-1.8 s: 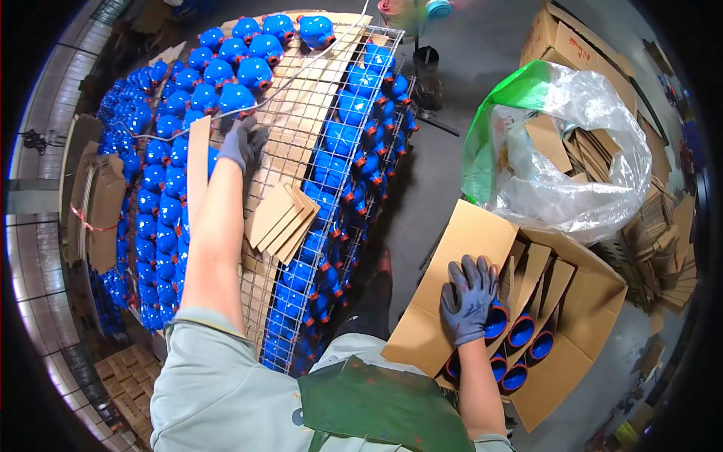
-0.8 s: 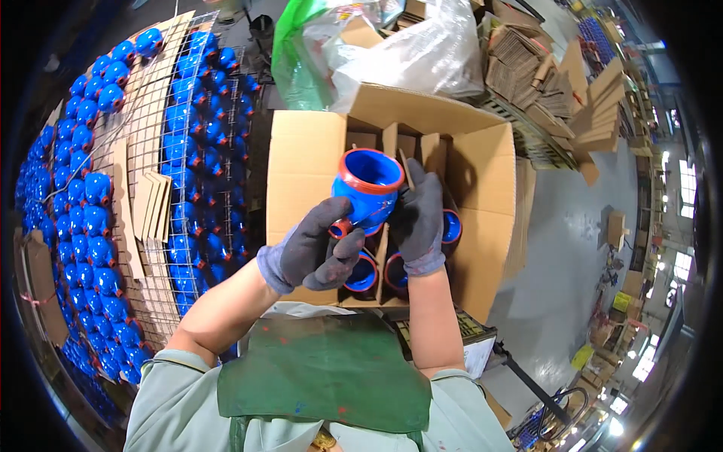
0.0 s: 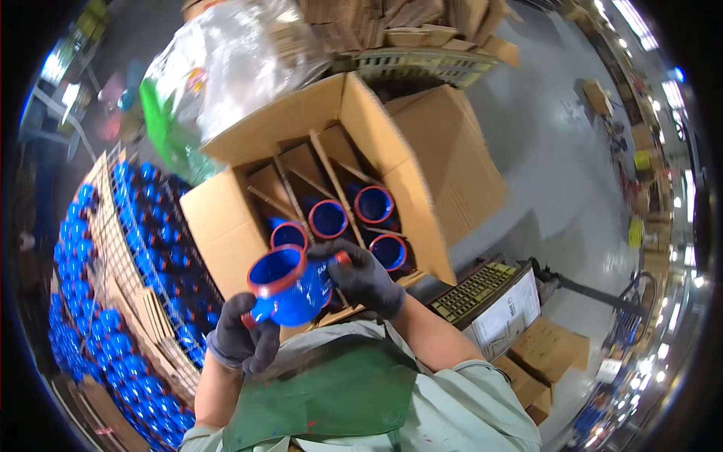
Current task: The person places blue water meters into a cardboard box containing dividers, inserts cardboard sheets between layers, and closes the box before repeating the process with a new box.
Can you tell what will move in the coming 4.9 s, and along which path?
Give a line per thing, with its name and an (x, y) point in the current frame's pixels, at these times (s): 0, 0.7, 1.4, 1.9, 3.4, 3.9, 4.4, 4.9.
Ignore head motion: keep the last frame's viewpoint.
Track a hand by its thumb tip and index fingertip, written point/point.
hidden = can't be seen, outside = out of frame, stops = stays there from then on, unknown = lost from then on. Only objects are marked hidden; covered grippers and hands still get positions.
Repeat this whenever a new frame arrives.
blue water meter housing: (290, 288) (431, 316) (386, 219) hidden hidden hidden hidden hidden
blue water meter housing: hidden hidden hidden (105, 322) (263, 191) (273, 187) stops
blue water meter housing: (120, 345) (120, 345) (120, 345) (120, 345) (120, 345) (131, 290) (324, 148) (316, 167)
left hand: (239, 296)/(264, 345) (438, 324)/(427, 317) (343, 303)/(342, 299) (126, 313)/(116, 313) (144, 312)/(129, 311) (118, 297)/(130, 277) (338, 212)/(333, 192) (139, 352)/(122, 362)
right hand: (326, 277)/(312, 254) (443, 325)/(434, 300) (401, 233)/(404, 234) (491, 286)/(511, 263) (265, 203)/(255, 173) (262, 208)/(258, 177) (322, 168)/(329, 131) (273, 260)/(252, 239)

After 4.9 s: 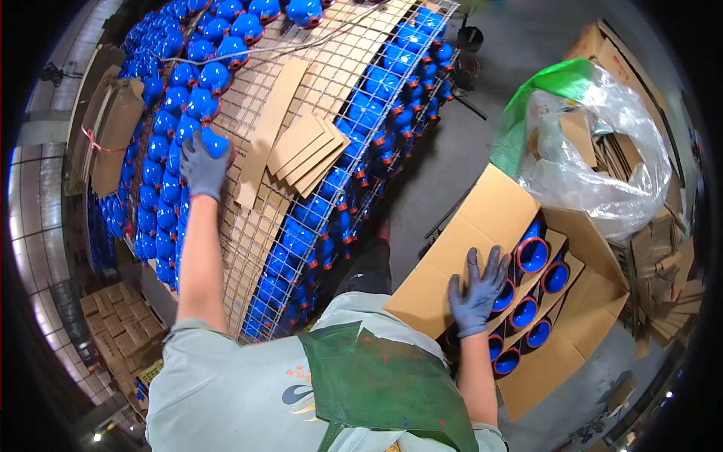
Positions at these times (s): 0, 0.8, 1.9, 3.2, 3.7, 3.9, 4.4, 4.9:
cardboard box with dividers: (517, 292) (517, 292) (516, 314) (462, 325) (494, 307) (493, 307) (469, 340) (395, 396)
blue water meter housing: (532, 253) (532, 253) (528, 247) (406, 331) (448, 333) (461, 332) (464, 355) (409, 410)
blue water meter housing: (556, 277) (556, 277) (556, 279) (434, 302) (442, 316) (444, 320) (449, 330) (381, 397)
blue water meter housing: (212, 145) (584, 351) (573, 309) (463, 266) (449, 288) (444, 295) (433, 312) (349, 385)
left hand: (236, 147)/(205, 130) (553, 318)/(566, 305) (549, 144)/(554, 151) (350, 286)/(369, 293) (421, 249)/(421, 254) (401, 271)/(401, 272) (386, 342)/(393, 333) (346, 409)/(352, 403)
right hand: (469, 277)/(483, 251) (591, 354)/(602, 338) (466, 411)/(475, 400) (550, 317)/(556, 310) (571, 314)/(567, 300) (568, 296)/(563, 279) (535, 280)/(525, 266) (398, 345)/(395, 336)

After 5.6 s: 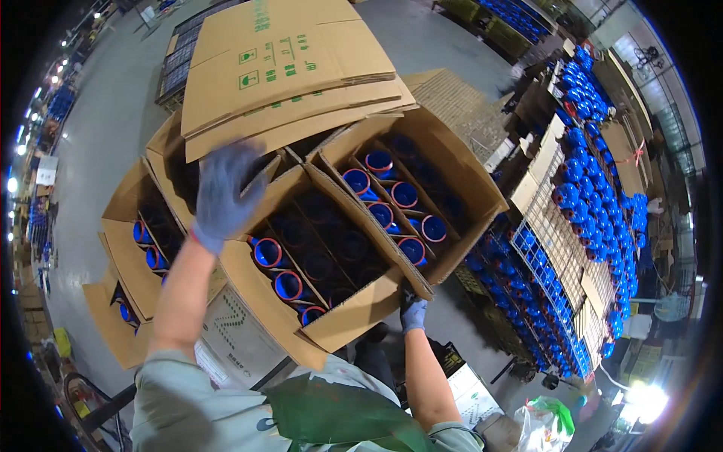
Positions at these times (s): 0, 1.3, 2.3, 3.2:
cardboard box with green print: (282, 51) (282, 51) (271, 51) (539, 218)
left hand: (265, 170)/(257, 133) (236, 283)/(239, 284) (255, 126)/(210, 131) (377, 351)/(392, 313)
right hand: (405, 285)/(410, 278) (396, 290)/(398, 289) (394, 292)/(398, 280) (511, 338)/(506, 317)

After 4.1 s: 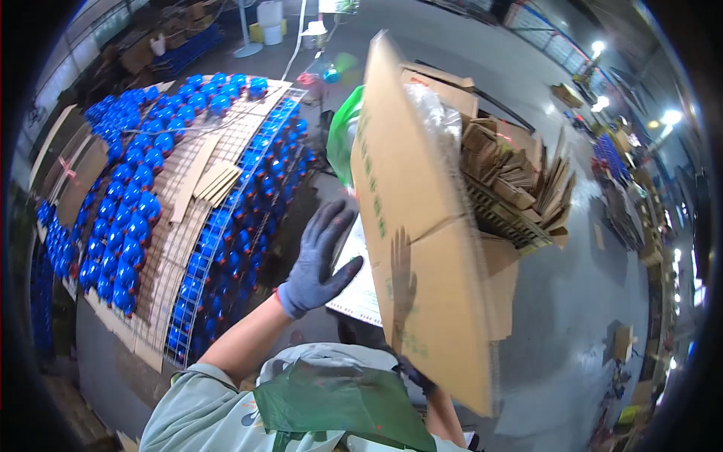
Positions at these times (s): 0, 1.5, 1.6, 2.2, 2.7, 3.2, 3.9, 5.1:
cardboard box with green print: (420, 232) (510, 254) (508, 261) (476, 268) (465, 271) (483, 259) (457, 272) (430, 277)
left hand: (330, 269)/(326, 230) (459, 288)/(459, 278) (477, 255)/(484, 243) (506, 222)/(514, 194) (459, 282)/(472, 262) (497, 299)/(504, 293) (449, 304)/(459, 295) (315, 297)/(309, 280)
right hand: (388, 357)/(389, 341) (490, 342)/(499, 310) (468, 324)/(479, 297) (464, 344)/(475, 317) (462, 303)/(468, 275) (502, 246)/(504, 254) (481, 282)/(491, 256) (466, 298)/(447, 291)

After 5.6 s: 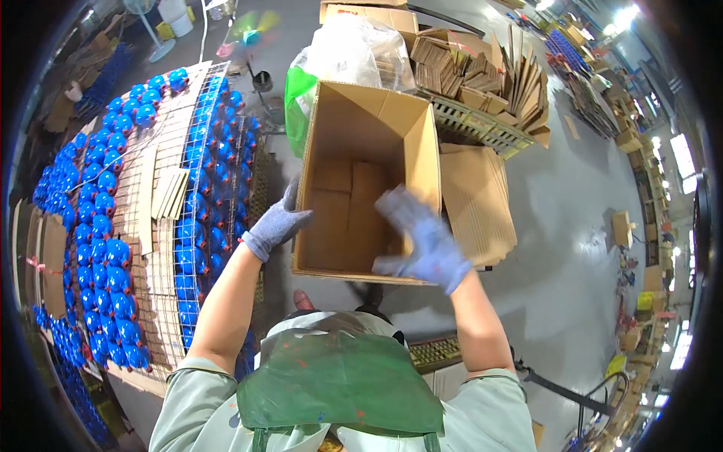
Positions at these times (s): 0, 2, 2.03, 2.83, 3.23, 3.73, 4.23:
cardboard box with green print: (364, 186) (329, 195) (330, 192) (365, 192) stops
blue water meter housing: (177, 79) (177, 79) (177, 79) (177, 79) (183, 80) (212, 97) (340, 230)
flat cardboard sheet: (474, 203) (415, 159) (391, 172) (363, 193) stops
left hand: (313, 213)/(300, 178) (316, 228)/(292, 203) (317, 227)/(293, 203) (216, 158)/(217, 155) (187, 77)/(190, 86) (195, 112)/(204, 114) (281, 175)/(289, 180)
right hand: (389, 252)/(404, 200) (461, 257)/(475, 225) (436, 253)/(449, 220) (278, 231)/(271, 216) (289, 229)/(283, 217) (282, 217)/(279, 204) (341, 243)/(347, 219)

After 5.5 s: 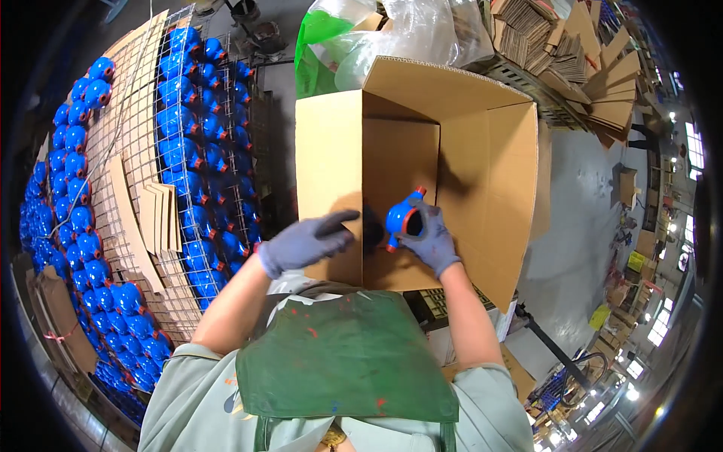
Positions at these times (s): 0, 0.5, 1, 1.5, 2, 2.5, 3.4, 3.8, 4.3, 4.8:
blue water meter housing: (97, 94) (97, 94) (132, 106) (427, 222) (422, 224) (422, 224) (422, 224) (422, 224) (422, 224) hidden
flat cardboard sheet: (546, 201) (546, 201) (546, 201) (546, 201) (546, 201) (531, 191) (622, 253) (526, 231) (469, 214) (439, 203)
flat cardboard sheet: hidden hidden hidden hidden hidden hidden (604, 241) (271, 86) (253, 167) (311, 176)
left hand: (345, 234)/(351, 217) (100, 111)/(100, 115) (117, 132)/(130, 130) (374, 236)/(393, 208) (370, 237)/(383, 218) (358, 232)/(374, 218) (390, 221)/(401, 204) (205, 183)/(219, 159) (216, 235)/(224, 209) (258, 246)/(264, 225)
right hand: (398, 238)/(410, 200) (407, 230)/(414, 208) (383, 215)/(385, 197) (421, 234)/(425, 206) (439, 266)/(435, 241) (511, 231)/(521, 206) (577, 331)/(580, 314) (520, 294)/(517, 286) (480, 240)/(484, 243) (445, 216)/(459, 203)

